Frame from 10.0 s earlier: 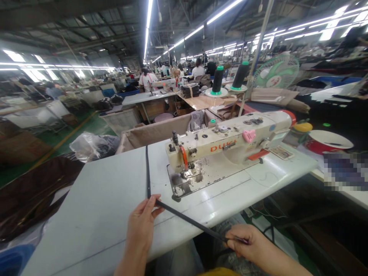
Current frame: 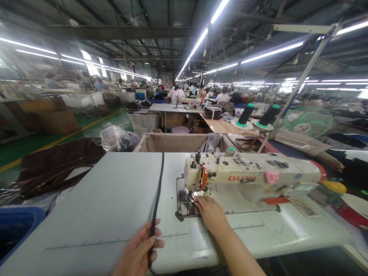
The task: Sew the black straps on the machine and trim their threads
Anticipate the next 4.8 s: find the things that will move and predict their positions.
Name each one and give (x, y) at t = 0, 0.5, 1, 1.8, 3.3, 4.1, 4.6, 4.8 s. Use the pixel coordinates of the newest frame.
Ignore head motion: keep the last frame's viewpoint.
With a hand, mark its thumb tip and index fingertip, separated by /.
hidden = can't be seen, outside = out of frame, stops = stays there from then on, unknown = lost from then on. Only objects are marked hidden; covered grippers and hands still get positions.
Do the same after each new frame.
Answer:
long black strap: (156, 207) (160, 205) (159, 208) (153, 211) (162, 216) (165, 218) (160, 221) (160, 222)
small thread snips: (195, 199) hidden hidden hidden (185, 242) (172, 239) (175, 237) (172, 240)
left hand: (158, 232)/(158, 221) (165, 228)/(164, 218) (161, 229)/(161, 220) (157, 230)/(156, 220) (167, 238)/(167, 229) (172, 246)/(172, 240) (157, 247)/(160, 243) (158, 247)/(165, 248)
right hand: (197, 202)/(195, 201) (197, 200)/(196, 208) (202, 204)/(203, 213) (199, 213)/(195, 215) (181, 248)/(182, 249) (175, 241)/(177, 246) (172, 241)/(174, 247) (172, 243)/(174, 251)

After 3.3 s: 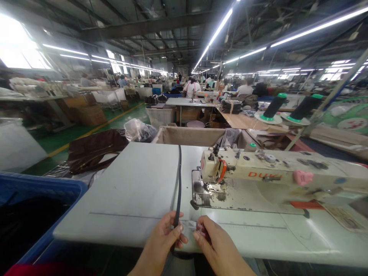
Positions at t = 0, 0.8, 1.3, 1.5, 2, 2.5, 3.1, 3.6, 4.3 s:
long black strap: (179, 202) (182, 204) (177, 207) (178, 207) (184, 207) (186, 207) (183, 206) (179, 207) (180, 207)
small thread snips: (201, 228) (188, 223) (190, 223) (188, 225) (190, 227) (193, 226) (190, 225) (198, 224) outside
left hand: (184, 222)/(183, 215) (189, 229)/(188, 224) (175, 227)/(177, 225) (176, 227)/(182, 230) (185, 232)/(192, 233) (185, 233)/(189, 228) (181, 230)/(185, 228) (183, 232)/(184, 224) (168, 184)/(164, 185)
right hand: (196, 233)/(198, 234) (191, 225)/(192, 230) (188, 226)/(190, 231) (188, 227)/(189, 234) (188, 228)/(189, 236) (187, 226)/(190, 233) (190, 227)/(193, 237) (195, 223)/(201, 237) (234, 273)/outside

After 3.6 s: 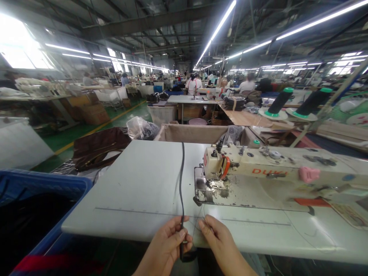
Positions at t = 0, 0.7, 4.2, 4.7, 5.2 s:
long black strap: (182, 204) (183, 204) (173, 203) (195, 222) (192, 212)
small thread snips: (202, 220) (257, 274) outside outside outside
left hand: (187, 228)/(187, 220) (171, 181)/(167, 182) unknown
right hand: (198, 220)/(205, 234) (238, 269)/outside outside outside outside

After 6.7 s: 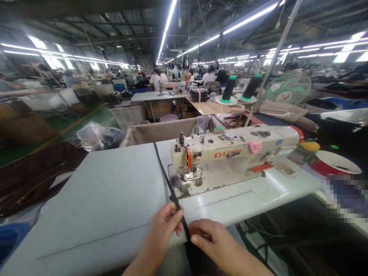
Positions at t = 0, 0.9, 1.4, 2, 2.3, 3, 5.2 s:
long black strap: (175, 199) (182, 185) (184, 186) (186, 187) (185, 186) (182, 188) (188, 195)
small thread snips: (206, 236) (198, 211) (196, 210) (191, 205) (190, 205) (192, 213) hidden
left hand: (182, 207)/(183, 211) (158, 224)/(153, 200) (183, 199)/(178, 179) (183, 196)/(181, 180) (183, 195)/(181, 179) (180, 195)/(177, 181) (184, 196)/(185, 182)
right hand: (191, 234)/(190, 237) (194, 210)/(189, 198) (191, 208)/(188, 195) (190, 202)/(188, 191) (189, 202)/(187, 190) (192, 212)/(185, 198) unknown

